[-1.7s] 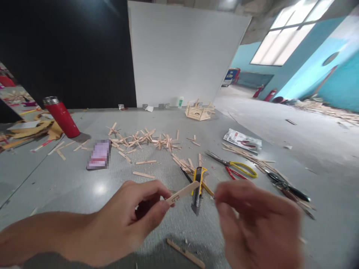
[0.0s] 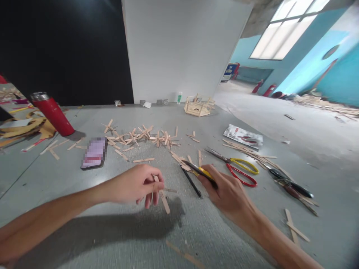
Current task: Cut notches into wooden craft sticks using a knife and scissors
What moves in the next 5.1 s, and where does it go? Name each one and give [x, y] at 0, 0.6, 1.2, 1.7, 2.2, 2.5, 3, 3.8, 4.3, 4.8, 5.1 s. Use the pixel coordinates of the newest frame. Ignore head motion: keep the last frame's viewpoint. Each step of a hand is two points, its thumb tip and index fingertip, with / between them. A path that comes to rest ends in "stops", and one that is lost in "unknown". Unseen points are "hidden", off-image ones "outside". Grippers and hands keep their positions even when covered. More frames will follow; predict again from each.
wooden craft stick with a slot: [163, 196] [167, 190] [167, 191] [167, 192] [167, 192] [170, 190] [169, 189] stops
yellow utility knife: [203, 173] [185, 203] [188, 204] [189, 204] [192, 206] [195, 203] [197, 204] [196, 204] [198, 206] [199, 209] [199, 204]
right hand: [200, 176]/[198, 176] [191, 205]/[185, 207] [195, 207]/[185, 206] [196, 209]/[185, 208] [194, 207]/[184, 208] [196, 205]/[186, 204] [187, 197]/[185, 201] [188, 197]/[184, 201] [187, 197]/[185, 202] [188, 197]/[185, 203] [185, 195]/[183, 195]

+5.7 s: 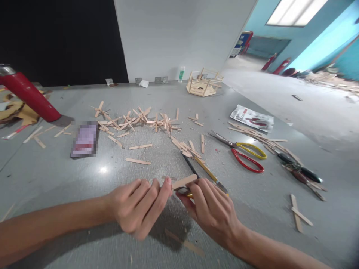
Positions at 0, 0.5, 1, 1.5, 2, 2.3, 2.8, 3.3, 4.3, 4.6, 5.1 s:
wooden craft stick with a slot: [178, 184] [169, 165] [165, 166] [166, 176] [165, 182] [165, 181] [166, 180] [169, 179] [166, 178] stops
yellow utility knife: [192, 196] [195, 183] [224, 157] [232, 162] stops
slim yellow-handled craft knife: [208, 171] [208, 171] [208, 171] [205, 162] [192, 167] [189, 160] [191, 158] [189, 164] [193, 183] [193, 182] [195, 188]
black pencil: [190, 165] [190, 165] [190, 165] [190, 165] [185, 163] [188, 163] [189, 161] [189, 165] [183, 174] stops
left hand: [166, 191]/[167, 189] [166, 164]/[163, 178] [161, 169]/[156, 180] [168, 172]/[157, 183] [161, 176]/[160, 184] [169, 177]/[167, 175] [169, 177]/[165, 178] [167, 179]/[162, 185] [164, 177]/[153, 187] stops
right hand: [181, 190]/[185, 195] [187, 179]/[185, 181] [209, 152]/[212, 155] [207, 164]/[203, 165] [188, 167]/[179, 162] [188, 164]/[181, 154] [188, 160]/[181, 155] [186, 164]/[177, 162] [184, 182]/[173, 177] [183, 183]/[173, 177] [183, 185]/[175, 176]

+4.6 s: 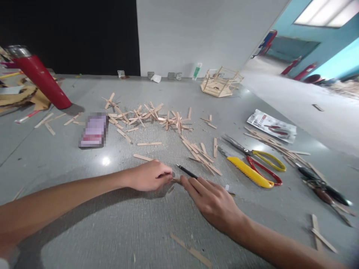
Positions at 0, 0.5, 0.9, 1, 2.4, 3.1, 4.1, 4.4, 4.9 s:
slim yellow-handled craft knife: [206, 188] [208, 194] [208, 197] [209, 197] [209, 193] [208, 193] [208, 195] stops
right hand: [193, 187]/[181, 178] [192, 189]/[183, 177] [196, 191]/[185, 178] [195, 190]/[185, 178] [194, 189]/[183, 180] [194, 188]/[183, 180] [199, 189]/[191, 195] [200, 190]/[192, 195] [201, 190]/[192, 194]

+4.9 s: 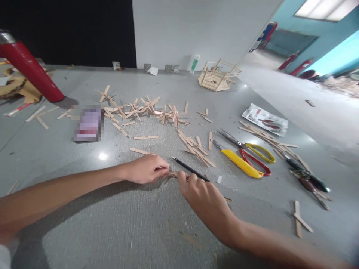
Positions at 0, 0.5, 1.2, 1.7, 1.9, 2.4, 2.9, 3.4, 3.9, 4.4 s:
wooden craft stick with a slot: [172, 174] [174, 175] [185, 153] [191, 167] [191, 169] [189, 166] [187, 166] [186, 177] [173, 167] [157, 174]
slim yellow-handled craft knife: [203, 188] [198, 183] [195, 180] [192, 178] [193, 177] [193, 177] [192, 177] [194, 177] [207, 159] [229, 136]
scissors with red and yellow handles: [245, 148] [245, 148] [245, 148] [245, 148] [245, 148] [245, 148] [245, 148] [245, 148] [245, 148] [256, 147]
left hand: [169, 173]/[156, 180] [169, 171]/[157, 183] [175, 156]/[168, 174] [175, 170]/[171, 191] [177, 171]/[170, 194] [176, 170]/[171, 191] [175, 170]/[172, 188] [180, 178]/[185, 179] [168, 164]/[169, 169] [155, 178]/[155, 181]
right hand: [195, 181]/[186, 185] [186, 176]/[182, 183] [189, 176]/[184, 184] [186, 175]/[183, 184] [186, 175]/[183, 183] [185, 174]/[182, 183] [185, 174]/[181, 182] [184, 174]/[179, 181] [206, 157]/[197, 149] [231, 143]/[233, 140]

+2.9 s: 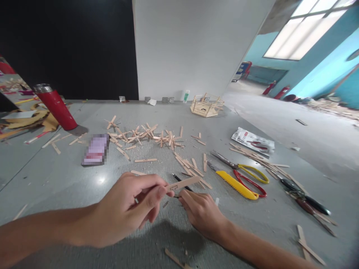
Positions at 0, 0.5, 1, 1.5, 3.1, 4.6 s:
wooden craft stick with a slot: [178, 185] [178, 195] [169, 187] [156, 196] [184, 224] [183, 227]
slim yellow-handled craft knife: [190, 199] [192, 200] [203, 181] [222, 158] [216, 166] [216, 166]
scissors with red and yellow handles: [238, 168] [238, 168] [238, 168] [249, 168] hidden [190, 247]
left hand: [168, 189]/[168, 207] [173, 196]/[178, 198] [165, 185]/[166, 190] [155, 201]/[155, 204] [181, 222]/[182, 263] [194, 255]/outside
right hand: [183, 196]/[180, 206] [183, 197]/[178, 204] [202, 179]/[193, 171] [225, 164]/[227, 162] unknown

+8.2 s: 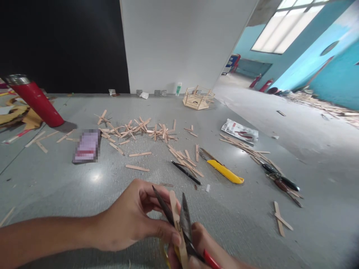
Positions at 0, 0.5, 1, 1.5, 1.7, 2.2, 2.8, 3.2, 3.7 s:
wooden craft stick with a slot: [178, 224] [178, 224] [179, 217] [180, 211] [179, 211] [179, 202] [177, 197] [179, 206] [179, 211]
scissors with red and yellow handles: [185, 239] [185, 239] [185, 232] [188, 227] [187, 227] [188, 220] [188, 219] [187, 222] [185, 225]
left hand: [194, 258]/[183, 228] [192, 248]/[182, 226] [192, 236]/[178, 214] [192, 237]/[184, 268] [188, 240]/outside [183, 223]/[173, 253] [183, 217]/[173, 248] [178, 213]/[166, 248] [174, 221]/[147, 236]
right hand: outside [178, 262]/outside [183, 250]/[180, 260] [179, 244]/[178, 245] [183, 248]/[178, 252] [189, 241]/[169, 243] [193, 244]/[170, 248] [190, 254]/[170, 237] [190, 266]/[172, 237]

